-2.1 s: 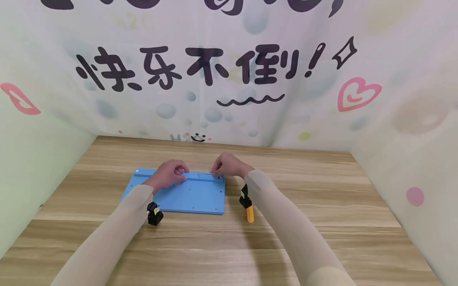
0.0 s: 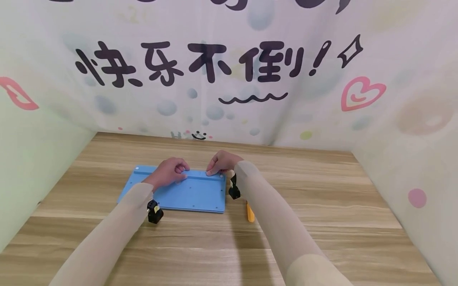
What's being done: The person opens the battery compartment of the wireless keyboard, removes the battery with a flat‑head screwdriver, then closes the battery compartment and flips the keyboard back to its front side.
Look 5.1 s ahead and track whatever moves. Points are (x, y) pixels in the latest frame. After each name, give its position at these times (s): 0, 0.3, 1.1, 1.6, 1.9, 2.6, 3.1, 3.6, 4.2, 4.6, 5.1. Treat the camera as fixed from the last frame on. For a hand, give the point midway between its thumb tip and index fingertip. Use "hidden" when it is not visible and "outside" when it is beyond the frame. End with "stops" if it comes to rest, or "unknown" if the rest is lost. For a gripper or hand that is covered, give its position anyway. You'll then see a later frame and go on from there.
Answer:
left hand: (187, 173) (186, 173) (187, 173) (188, 173) (186, 172) (165, 175) (147, 181) (135, 183) (137, 182) stops
right hand: (207, 173) (207, 173) (208, 173) (207, 173) (207, 173) (209, 182) (217, 190) stops

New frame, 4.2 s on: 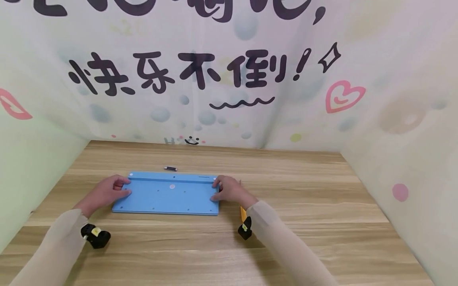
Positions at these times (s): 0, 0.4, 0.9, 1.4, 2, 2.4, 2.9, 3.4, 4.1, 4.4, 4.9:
blue wireless keyboard: (170, 193) (169, 192) (169, 191) (170, 189) (172, 186) (173, 181) (173, 175) (172, 170) (166, 162) (163, 159) (162, 156)
small blue battery cover: (204, 178) (204, 178) (204, 177) (205, 175) (208, 171) (208, 169) (208, 167) (207, 163) (200, 160) (196, 160) (194, 159)
left hand: (131, 187) (131, 186) (130, 184) (128, 183) (128, 179) (124, 172) (124, 160) (124, 148) (123, 135) (124, 127) (126, 124)
right hand: (211, 193) (211, 193) (211, 192) (212, 189) (215, 184) (217, 182) (216, 180) (212, 178) (201, 176) (190, 176) (170, 177)

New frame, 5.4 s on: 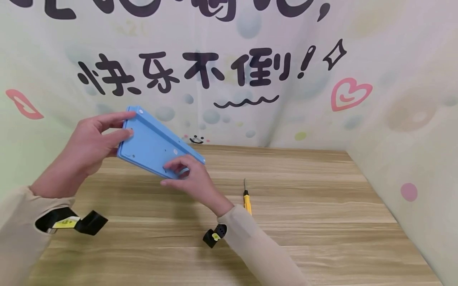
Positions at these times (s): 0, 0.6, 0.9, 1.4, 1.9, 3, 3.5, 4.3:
blue wireless keyboard: (167, 153) (167, 150) (171, 148) (179, 149) (185, 152) (196, 145) (198, 142) (203, 130)
left hand: (134, 121) (141, 115) (150, 109) (165, 100) (180, 95) (189, 118) (174, 145) (174, 164)
right hand: (163, 176) (168, 167) (172, 161) (180, 155) (190, 151) (210, 143) (214, 138) (218, 128)

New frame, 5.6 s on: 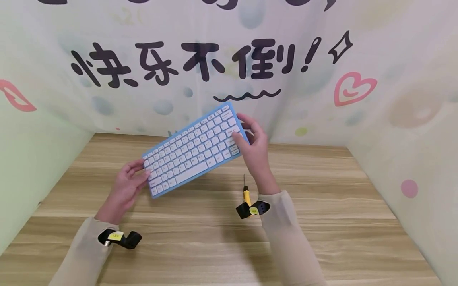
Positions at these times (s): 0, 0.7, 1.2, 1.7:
blue wireless keyboard: (193, 152) (184, 168) (177, 177) (176, 183)
left hand: (148, 166) (134, 164) (133, 167) (133, 171)
right hand: (235, 123) (234, 154) (227, 173) (224, 182)

